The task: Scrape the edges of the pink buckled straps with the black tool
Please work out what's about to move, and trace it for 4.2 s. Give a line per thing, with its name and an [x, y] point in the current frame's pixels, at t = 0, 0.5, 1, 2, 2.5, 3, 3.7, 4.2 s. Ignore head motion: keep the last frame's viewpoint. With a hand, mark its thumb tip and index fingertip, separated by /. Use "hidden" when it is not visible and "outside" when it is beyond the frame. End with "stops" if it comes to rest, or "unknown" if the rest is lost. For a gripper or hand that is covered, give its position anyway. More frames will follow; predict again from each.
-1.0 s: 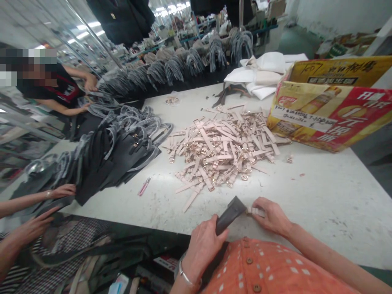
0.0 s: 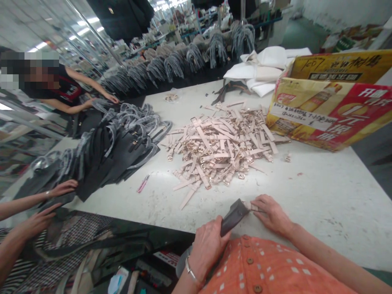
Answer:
black nozzle tool: [232, 218] [233, 217] [235, 216] [238, 211] [236, 211] [235, 214] [246, 214] [243, 213]
pink buckled strap: [255, 208] [255, 207] [255, 205] [257, 207] [262, 206] [261, 204] [271, 204] [273, 202]
left hand: [229, 232]/[223, 227] [230, 230]/[223, 226] [232, 232]/[225, 226] [234, 224]/[229, 219] [231, 226]/[225, 221] [231, 227]/[225, 224] [239, 228]/[233, 219] [237, 225]/[232, 214]
right hand: [256, 213]/[250, 205] [255, 210]/[252, 209] [255, 206]/[255, 209] [254, 200]/[253, 202] [263, 211]/[259, 207] [263, 210]/[259, 206] [262, 211]/[257, 197] [262, 211]/[257, 197]

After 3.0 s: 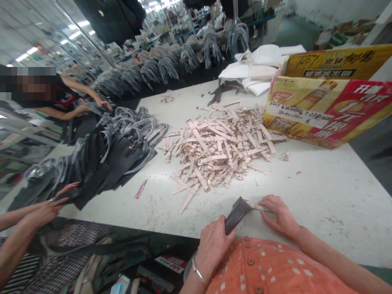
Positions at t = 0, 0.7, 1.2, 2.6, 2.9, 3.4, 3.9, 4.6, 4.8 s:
black nozzle tool: [235, 216] [246, 216] [244, 215] [237, 213] [235, 205] [230, 214] [231, 219] [242, 217] [242, 217]
pink buckled strap: [261, 207] [271, 207] [273, 205] [267, 207] [272, 202] [308, 178] [319, 185] stops
left hand: [231, 230]/[226, 226] [240, 230]/[234, 222] [238, 228]/[233, 217] [233, 226]/[227, 222] [233, 218]/[226, 213] [227, 230]/[220, 222] [227, 237]/[221, 232] [237, 234]/[232, 228] [236, 234]/[232, 223]
right hand: [264, 211]/[259, 207] [263, 211]/[257, 198] [262, 212]/[257, 198] [262, 211]/[258, 201] [272, 206]/[268, 198] [299, 179]/[298, 172] unknown

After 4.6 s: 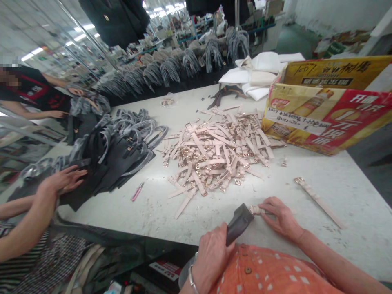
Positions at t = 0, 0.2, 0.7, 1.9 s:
black nozzle tool: [238, 224] [238, 223] [243, 223] [227, 219]
left hand: [233, 241]/[228, 235] [232, 242]/[228, 230] [236, 242]/[232, 229] [222, 234]/[217, 230]

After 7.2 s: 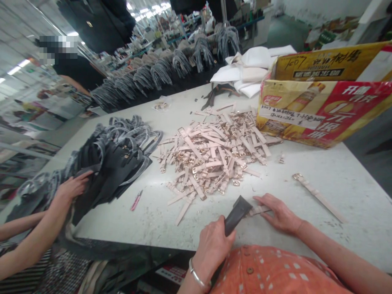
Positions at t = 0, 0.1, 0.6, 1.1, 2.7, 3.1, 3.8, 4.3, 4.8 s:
black nozzle tool: [236, 216] [237, 220] [235, 218] [234, 218] [230, 228] [232, 225] [240, 233] [243, 230] [244, 230]
pink buckled strap: [260, 210] [262, 210] [260, 210] [259, 211] [323, 197] stops
pink buckled strap: hidden hidden hidden hidden [246, 169] [269, 206] [263, 218] [265, 217] [267, 217]
left hand: [231, 231]/[225, 227] [232, 238]/[225, 233] [231, 234]/[224, 230] [231, 233]/[225, 225] [228, 248]/[222, 245] [230, 244]/[224, 240] [239, 249]/[230, 247] [240, 244]/[232, 243] [241, 245]/[233, 244]
right hand: [262, 214]/[253, 199] [262, 214]/[253, 199] [262, 213]/[254, 201] [261, 213]/[254, 202] [255, 168]/[255, 168] [269, 224]/[269, 221] [264, 223]/[258, 214] [266, 221]/[260, 216] [268, 222]/[264, 217]

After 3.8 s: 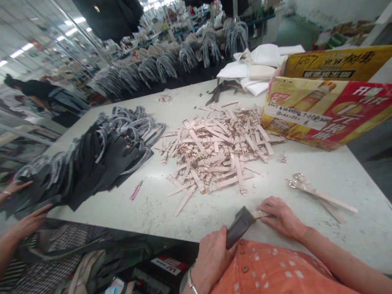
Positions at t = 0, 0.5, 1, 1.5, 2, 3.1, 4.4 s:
black nozzle tool: [239, 227] [241, 224] [243, 224] [242, 225] [257, 221] [245, 220] [240, 219]
pink buckled strap: [262, 214] [264, 213] [266, 213] [267, 214] [274, 216] [269, 213] [265, 212]
left hand: [237, 242]/[228, 239] [238, 237]/[230, 235] [239, 238]/[231, 237] [240, 240]/[230, 237] [250, 241]/[244, 227] [240, 236]/[233, 231] [235, 236]/[229, 230]
right hand: [263, 219]/[257, 210] [265, 216]/[259, 212] [267, 218]/[263, 213] [274, 219]/[266, 212] [275, 219]/[267, 213] [275, 218]/[266, 209] [265, 216]/[260, 211]

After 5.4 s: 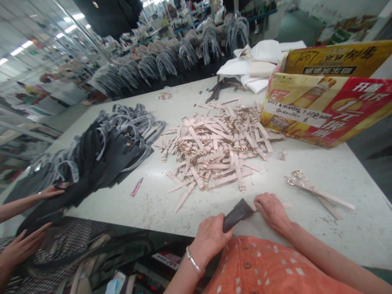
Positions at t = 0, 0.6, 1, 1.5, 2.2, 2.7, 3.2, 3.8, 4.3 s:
black nozzle tool: [236, 216] [237, 213] [233, 213] [234, 209] [233, 205] [253, 216] [248, 216] [241, 210] [235, 210]
pink buckled strap: [260, 207] [259, 206] [257, 206] [261, 207] [257, 207] [269, 207] [263, 205] [263, 206] [257, 205]
left hand: [228, 230]/[224, 225] [230, 226]/[225, 222] [226, 227]/[222, 223] [228, 223]/[223, 218] [229, 219]/[223, 215] [245, 235]/[241, 221] [242, 236]/[238, 222] [233, 223]/[228, 219] [228, 224]/[223, 219]
right hand: [257, 203]/[256, 206] [256, 203]/[256, 206] [258, 203]/[257, 205] [263, 207]/[260, 205] [264, 207]/[260, 206] [267, 206]/[258, 198] [268, 204]/[260, 193] [263, 209]/[259, 207] [256, 205]/[255, 208]

